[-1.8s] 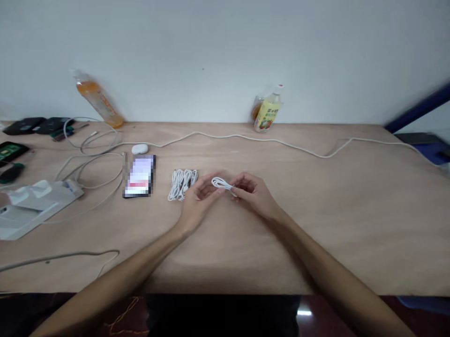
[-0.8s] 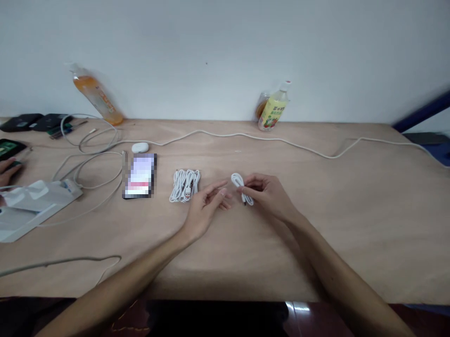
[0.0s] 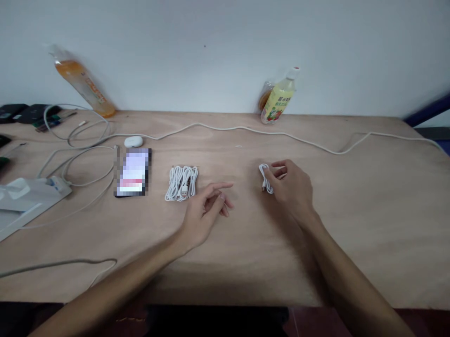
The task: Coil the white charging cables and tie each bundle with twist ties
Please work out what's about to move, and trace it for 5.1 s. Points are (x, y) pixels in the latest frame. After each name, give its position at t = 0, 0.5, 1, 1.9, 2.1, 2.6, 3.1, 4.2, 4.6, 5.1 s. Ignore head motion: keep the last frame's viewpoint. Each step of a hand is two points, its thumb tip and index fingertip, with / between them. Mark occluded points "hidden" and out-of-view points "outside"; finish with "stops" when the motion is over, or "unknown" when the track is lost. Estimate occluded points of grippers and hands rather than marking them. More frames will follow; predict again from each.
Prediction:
coiled white charging cable: (266, 178) (268, 170) (273, 168) (272, 169) (273, 170) (274, 174) (273, 173) (276, 180) stops
coiled white charging cable: (185, 183) (185, 183) (185, 183) (185, 183) (185, 183) (185, 183) (186, 175) (226, 190) stops
left hand: (227, 193)/(233, 186) (228, 195)/(233, 189) (227, 196)/(233, 191) (227, 197)/(233, 193) (226, 196)/(232, 192) (212, 189)/(220, 188) (190, 174)/(182, 165) (230, 193)/(226, 181) (236, 194)/(235, 185) (230, 187)/(228, 180)
right hand: (263, 167)/(269, 169) (266, 171)/(270, 175) (272, 169)/(276, 170) (269, 171)/(270, 171) (270, 174)/(271, 170) (270, 179)/(273, 170) (265, 176)/(272, 168) (239, 188)/(231, 187) (233, 193)/(231, 192) (233, 192)/(231, 192)

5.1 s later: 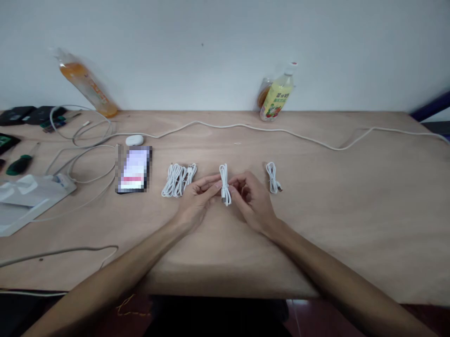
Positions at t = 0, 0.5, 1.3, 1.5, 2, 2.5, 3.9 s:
left hand: (227, 183)/(225, 176) (227, 186)/(228, 180) (229, 189)/(231, 181) (229, 191)/(231, 184) (232, 197)/(228, 190) (229, 193)/(229, 188) (228, 190)/(232, 183)
right hand: (230, 188)/(229, 188) (227, 189)/(229, 193) (230, 189)/(231, 197) (230, 189)/(231, 196) (230, 190)/(230, 196) (234, 187)/(232, 194) (243, 182)/(233, 179)

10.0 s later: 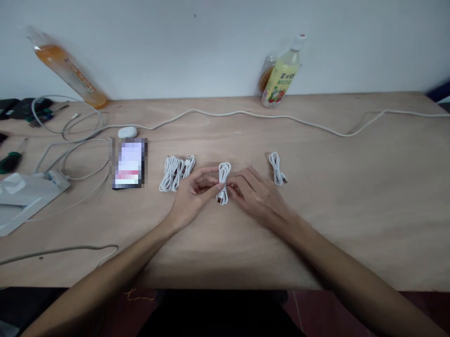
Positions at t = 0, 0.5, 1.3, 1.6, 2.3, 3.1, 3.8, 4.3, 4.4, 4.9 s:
coiled white charging cable: (223, 183) (222, 181) (219, 186) (215, 188) (196, 177) (203, 183) stops
left hand: (225, 185)/(222, 171) (225, 184)/(221, 168) (223, 184)/(223, 170) (228, 189)/(228, 174) (216, 171)/(218, 174) (230, 181)/(218, 196) (222, 183)/(221, 189) stops

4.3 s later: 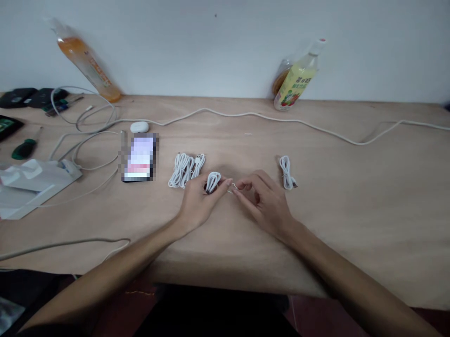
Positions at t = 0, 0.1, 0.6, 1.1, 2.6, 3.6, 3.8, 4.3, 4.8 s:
white twist tie: (233, 188) (234, 189) (235, 189) (235, 189) (234, 189) (234, 185) (234, 186) (234, 181) (233, 178)
left hand: (231, 181)/(229, 187) (232, 181)/(229, 188) (233, 183)/(231, 189) (233, 181)/(230, 187) (232, 183)/(229, 189) (236, 182)/(231, 189) (239, 180)/(227, 195) stops

